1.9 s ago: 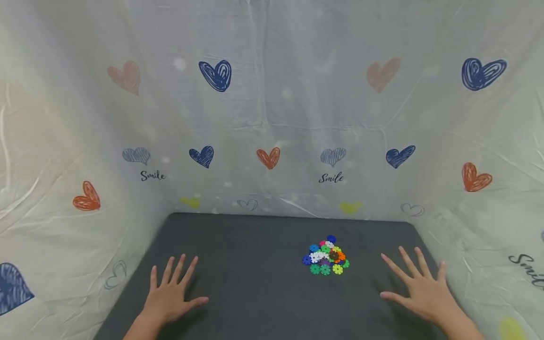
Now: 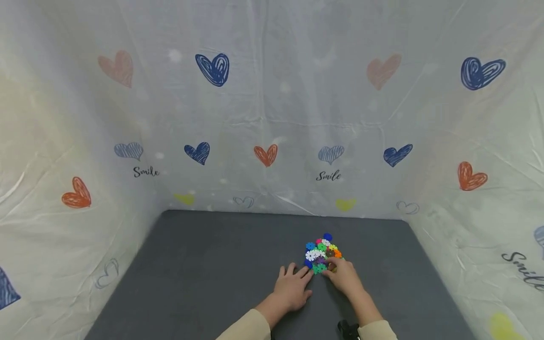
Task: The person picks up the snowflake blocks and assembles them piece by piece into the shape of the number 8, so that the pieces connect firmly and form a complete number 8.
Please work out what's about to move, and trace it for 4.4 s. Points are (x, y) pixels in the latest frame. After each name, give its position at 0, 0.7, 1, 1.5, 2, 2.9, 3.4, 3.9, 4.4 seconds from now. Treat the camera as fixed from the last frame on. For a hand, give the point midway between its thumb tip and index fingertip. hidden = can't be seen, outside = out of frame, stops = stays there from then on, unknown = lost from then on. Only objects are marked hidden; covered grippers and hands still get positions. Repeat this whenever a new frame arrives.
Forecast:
green snowflake block: (315, 269) (312, 285) (303, 281) (287, 281) (282, 283) (284, 284) (287, 286) (286, 284) (278, 280)
green snowflake block: (322, 268) (322, 268) (322, 268) hidden hidden (291, 278) (292, 280) (292, 279) (286, 278)
purple snowflake block: (320, 261) (322, 262) (321, 267) (310, 276) (310, 276) hidden hidden hidden hidden
left hand: (312, 283) (311, 286) (304, 289) (288, 286) (280, 287) (283, 286) (286, 288) (285, 285) (282, 281)
right hand: (323, 267) (324, 267) (325, 268) (319, 270) (318, 274) (292, 280) (294, 281) (291, 282) (299, 280)

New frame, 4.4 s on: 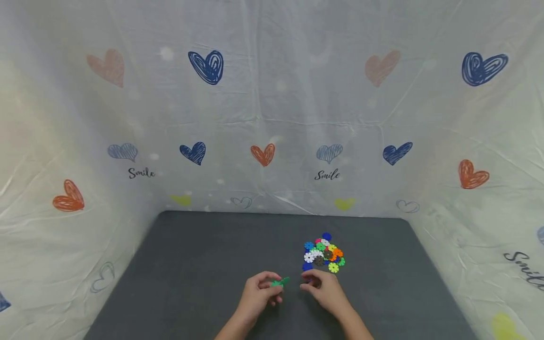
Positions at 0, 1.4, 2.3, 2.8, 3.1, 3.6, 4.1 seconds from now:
right hand: (298, 281) (297, 272) (291, 272) stops

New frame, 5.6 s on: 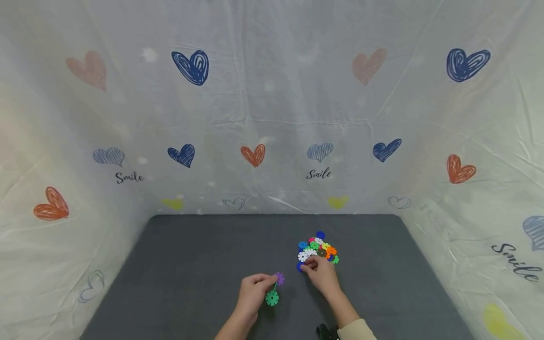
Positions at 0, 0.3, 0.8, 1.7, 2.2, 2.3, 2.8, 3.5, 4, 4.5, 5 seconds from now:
green snowflake block: (272, 298) (271, 297) (269, 296) (268, 294) (268, 299) (267, 300) (270, 304) (270, 301) (278, 295) (280, 285) (273, 293)
purple snowflake block: (280, 279) (278, 279) (276, 278) (276, 278) (276, 283) (276, 284) (280, 286) (272, 280) (268, 279) (272, 273) (274, 270)
dark blue snowflake block: (300, 267) (301, 267) (300, 266) (285, 275) (281, 281) (280, 282) (285, 282) (276, 273) (269, 271) (269, 263) (281, 266)
yellow snowflake block: (327, 266) (327, 266) (327, 266) (327, 266) (327, 266) (327, 266) (327, 266) (327, 266) (327, 266) (325, 266) (301, 266)
left hand: (276, 280) (275, 279) (273, 278) (274, 277) (273, 281) (274, 282) (277, 285) (268, 274) (266, 276) (269, 263) (279, 267)
right hand: (302, 266) (300, 269) (296, 270) (284, 276) (281, 282) (281, 283) (284, 282) (329, 268) (328, 271) (328, 271) (302, 263)

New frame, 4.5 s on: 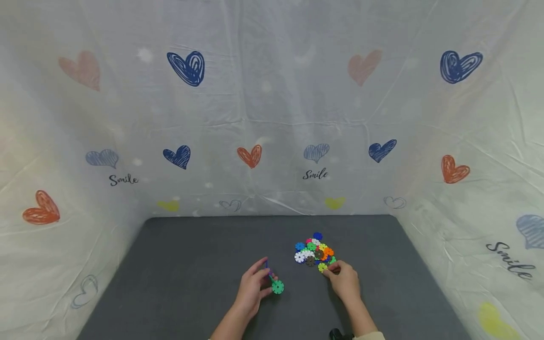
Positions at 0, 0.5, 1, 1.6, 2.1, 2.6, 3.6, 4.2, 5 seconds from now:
green snowflake block: (278, 287) (271, 295) (270, 297) (268, 301) (281, 316) (280, 316) (280, 315) (278, 315) (269, 321)
green snowflake block: (273, 280) hidden hidden hidden (279, 305) (277, 305) (276, 305) (274, 306) (267, 309)
purple snowflake block: (269, 275) (272, 272) (273, 274) (271, 279) (278, 295) (274, 296) (273, 296) (271, 296) (269, 299)
dark blue snowflake block: (267, 265) (278, 268) (280, 272) (280, 278) hidden hidden (277, 287) (274, 287) (271, 291)
yellow snowflake block: (323, 267) (299, 267) (289, 269) (287, 276) (286, 279) (279, 278) (280, 278) (278, 277) (278, 282)
brown snowflake block: (319, 254) (319, 254) (319, 254) (319, 254) (319, 254) (319, 254) (317, 256) (292, 274) (286, 281)
left hand: (266, 265) (277, 269) (280, 273) (281, 279) (282, 279) (277, 280) (276, 279) (275, 278) (274, 282)
right hand: (326, 272) (300, 264) (288, 266) (286, 270) (285, 274) (300, 265) (315, 257) (292, 275) (284, 282)

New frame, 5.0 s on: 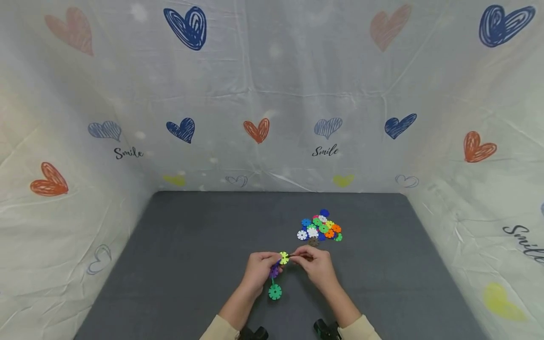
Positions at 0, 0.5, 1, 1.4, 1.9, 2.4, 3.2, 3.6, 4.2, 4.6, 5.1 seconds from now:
green snowflake block: (275, 292) (294, 294) (298, 276) (298, 277) (297, 277) (297, 278) (294, 282) (292, 285) (289, 290) (302, 284) (309, 283)
green snowflake block: (273, 281) (288, 285) (291, 272) (290, 272) (290, 272) (289, 273) (287, 277) (285, 278) (282, 283) (295, 281) (299, 283)
purple snowflake block: (275, 272) (282, 277) (282, 270) (281, 270) (281, 270) (281, 270) (280, 270) (278, 272) (277, 274) (287, 277) (291, 284)
dark blue snowflake block: (277, 264) (278, 263) (280, 262) (280, 261) (279, 261) (279, 261) (279, 262) (278, 262) (279, 265) (286, 269) (286, 276)
brown snowflake block: (292, 256) (291, 254) (280, 245) (281, 245) (281, 244) (281, 244) (284, 246) (285, 247) (286, 251) (289, 252) (281, 257)
light green snowflake block: (338, 237) (338, 237) (338, 237) (338, 237) (337, 236) (341, 238) (301, 242) (293, 243) (291, 246) (292, 243) (282, 249)
right hand: (290, 257) (292, 253) (330, 233) (333, 234) (336, 238) (342, 239) (300, 241) (292, 241) (290, 243) (291, 241) (289, 246)

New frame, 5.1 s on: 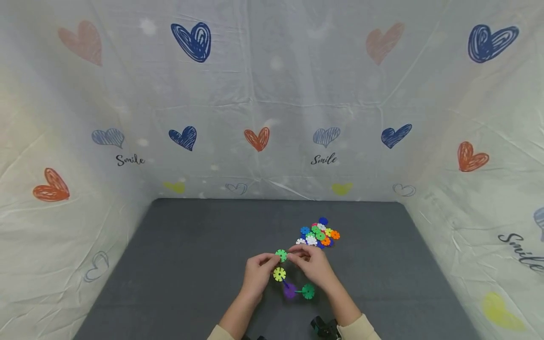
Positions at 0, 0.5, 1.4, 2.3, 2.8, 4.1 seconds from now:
green snowflake block: (308, 292) (305, 289) (303, 290) (299, 297) (292, 301) (284, 308)
green snowflake block: (298, 292) (295, 290) (294, 290) (290, 295) (284, 297) (277, 302)
purple snowflake block: (290, 292) (287, 290) (285, 289) (281, 291) (275, 292) (270, 294)
dark blue snowflake block: (285, 284) (282, 282) (281, 282) (278, 283) (274, 284) (270, 285)
orange snowflake block: (335, 235) (335, 235) (335, 235) (291, 250) (290, 253) (289, 256)
right hand: (288, 254) (331, 235) (335, 239) (290, 253) (288, 255) (287, 258)

